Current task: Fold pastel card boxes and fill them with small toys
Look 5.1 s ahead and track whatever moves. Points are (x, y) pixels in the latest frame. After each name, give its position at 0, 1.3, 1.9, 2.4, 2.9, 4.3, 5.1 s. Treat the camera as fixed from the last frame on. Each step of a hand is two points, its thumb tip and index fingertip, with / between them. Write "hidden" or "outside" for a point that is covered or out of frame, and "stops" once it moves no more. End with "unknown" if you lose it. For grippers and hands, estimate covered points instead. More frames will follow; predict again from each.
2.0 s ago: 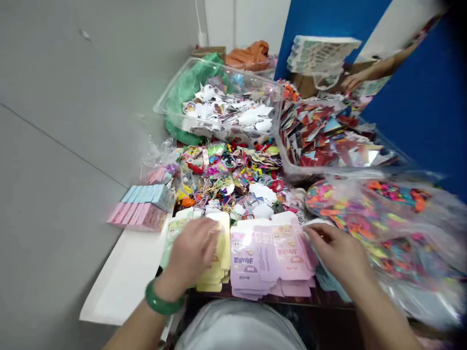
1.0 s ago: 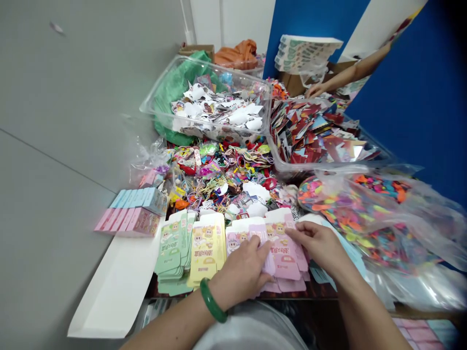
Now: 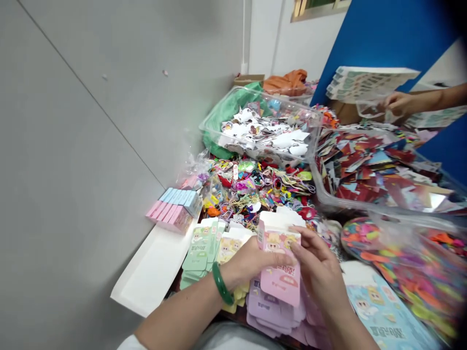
pink card box: (281, 261) (275, 266) (297, 263) (276, 238) (288, 241) (258, 221) (265, 226)
dark red card with gold emblem: hidden hidden hidden hidden (363, 177) (262, 210) (272, 220)
left hand: (297, 262)/(288, 239) (296, 271)/(292, 262) (278, 261)/(288, 255) (277, 245)/(272, 228) (287, 250)/(282, 227) (258, 229)/(255, 212) (264, 234)/(261, 216)
right hand: (292, 243)/(290, 228) (296, 242)/(290, 243) (311, 214)/(309, 223) (392, 176)/(396, 178) (392, 175)/(400, 161) (281, 206)/(278, 209) (338, 194)/(332, 196)

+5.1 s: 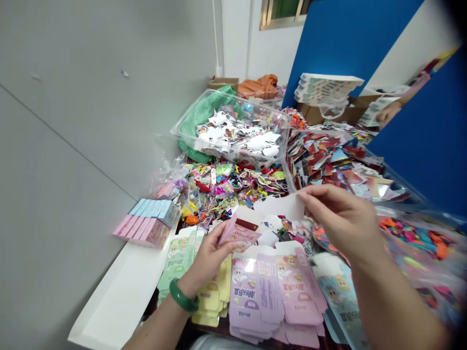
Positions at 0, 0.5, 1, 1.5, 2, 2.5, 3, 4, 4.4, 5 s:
pink card box: (242, 231) (248, 236) (246, 241) (249, 235) (238, 235) (242, 240) (243, 246) (254, 250) (253, 255) (240, 273)
dark red card with gold emblem: (247, 225) (258, 231) (257, 228) (256, 224) (242, 222) hidden hidden hidden hidden (248, 257)
white die-cut card: (281, 207) (260, 220) hidden hidden hidden hidden hidden hidden hidden hidden
left hand: (239, 241)/(237, 221) (249, 248)/(247, 225) (247, 249)/(246, 226) (246, 244)/(243, 223) (239, 235)/(234, 220) (243, 237)/(236, 223) (241, 241)/(238, 229) (254, 252)/(254, 237) (252, 255)/(253, 240) (236, 275)/(239, 259)
right hand: (301, 196)/(297, 198) (267, 226)/(252, 225) (259, 223)/(252, 226) (268, 229)/(250, 219) (396, 225)/(378, 225) (423, 235)/(422, 241) (410, 229)/(415, 234) (262, 233)/(258, 239) (264, 235)/(258, 236) (235, 206)/(231, 208)

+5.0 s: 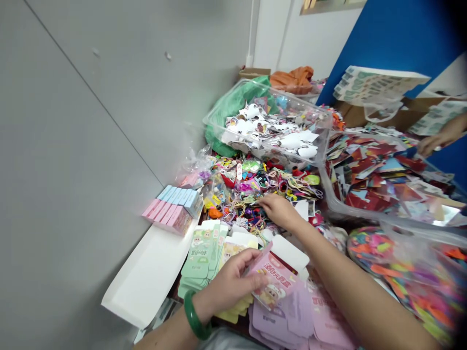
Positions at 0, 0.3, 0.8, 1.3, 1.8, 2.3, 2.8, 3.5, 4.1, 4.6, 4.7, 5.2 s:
pink card box: (274, 278) (277, 276) (280, 275) (261, 243) (268, 250) (295, 282) (261, 249) (259, 217) (278, 240) (283, 260) (282, 259) (284, 264)
dark red card with gold emblem: (284, 263) (288, 263) (290, 266) (281, 251) (274, 237) (306, 276) hidden hidden (283, 234) (293, 253) (293, 253) hidden
round yellow and white cup-shaped charm: hidden hidden hidden (275, 187) (280, 201) (277, 202) stops
magenta toy in clear wrapper: hidden hidden hidden (247, 186) (247, 186) (246, 186) (259, 185) (298, 205) (379, 246) (371, 272) (371, 270) (311, 253)
left hand: (273, 280)/(271, 262) (276, 280)/(274, 263) (278, 282)/(276, 262) (261, 246)/(259, 233) (269, 255)/(265, 240) (293, 295)/(290, 269) (259, 251)/(259, 236) (254, 214)/(258, 206) (275, 247)/(273, 229) (283, 262)/(284, 242) (281, 263)/(284, 246) (283, 268)/(285, 250)
right hand: (262, 205)/(256, 207) (281, 196)/(273, 194) (255, 206)/(249, 205) (283, 192)/(286, 193) (282, 198)/(287, 203) (254, 187)/(253, 187) (284, 174)/(286, 178) (290, 210)/(282, 215) (388, 240)/(384, 237) (379, 276)/(366, 272) (373, 267)/(362, 264) (308, 253)/(300, 258)

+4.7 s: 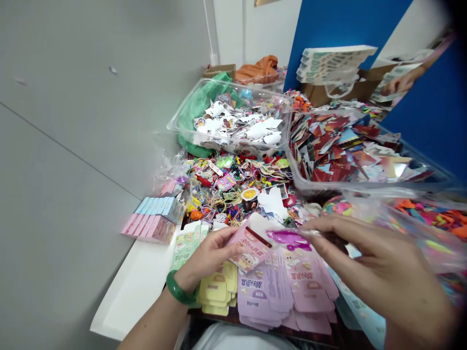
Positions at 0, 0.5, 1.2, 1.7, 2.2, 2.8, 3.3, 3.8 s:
pink card box: (249, 246) (251, 250) (240, 248) (194, 236) (219, 227) (253, 245) (263, 251) (259, 249)
magenta toy in clear wrapper: (288, 238) (262, 235) hidden hidden hidden hidden hidden hidden
small red and purple toy: hidden hidden hidden hidden (247, 202) (258, 229) (267, 249) hidden
left hand: (247, 249)/(252, 233) (251, 254)/(255, 236) (249, 257)/(251, 244) (192, 247)/(191, 233) (221, 236)/(221, 223) (261, 248)/(261, 235) (262, 260)/(263, 240) (256, 250)/(258, 242)
right hand: (312, 235)/(303, 234) (269, 234)/(265, 241) (259, 253)/(250, 252) (228, 210)/(224, 219) (243, 208)/(243, 196) (272, 246)/(250, 235) (278, 245)/(278, 243) (274, 247)/(269, 243)

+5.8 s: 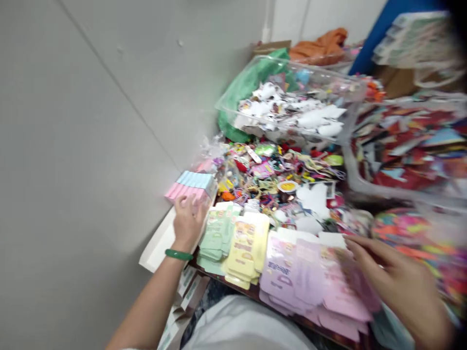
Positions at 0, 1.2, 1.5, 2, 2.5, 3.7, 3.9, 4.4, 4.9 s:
lavender card box: (279, 265) (297, 267) (300, 269) (315, 318) (314, 270) (310, 243) (312, 245) (309, 253) (340, 269)
left hand: (204, 206)/(199, 198) (282, 273)/(278, 237) (292, 277)/(318, 258) (320, 319)/(336, 284) (333, 264)/(315, 233) (329, 253)/(319, 240) (331, 262)/(323, 249) (327, 262)/(314, 254) (316, 239)/(319, 237)

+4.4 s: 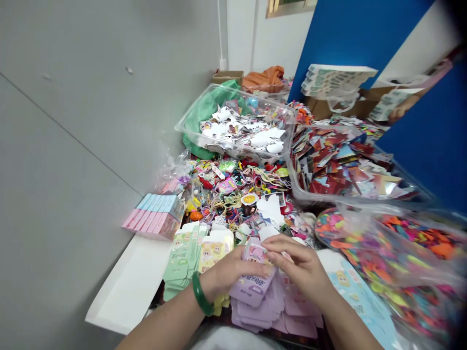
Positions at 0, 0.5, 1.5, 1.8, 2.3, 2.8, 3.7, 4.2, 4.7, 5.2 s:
lavender card box: (255, 270) (277, 280) (236, 231) (245, 240) (246, 243) (251, 228) (248, 235) (248, 232) (255, 253) (247, 242)
left hand: (275, 272)/(267, 264) (266, 250)/(271, 246) (232, 239)/(233, 225) (233, 244)/(240, 231) (236, 246)/(244, 238) (239, 242)/(238, 209) (253, 255)/(247, 206) (256, 248)/(247, 201) (249, 246)/(254, 228) (244, 246)/(241, 237)
right hand: (269, 252)/(261, 249) (280, 243)/(271, 238) (268, 209)/(271, 213) (273, 204)/(278, 208) (276, 203)/(280, 204) (255, 226)/(255, 208) (274, 241)/(254, 231) (269, 242)/(256, 224) (260, 225)/(257, 230) (270, 215)/(277, 208)

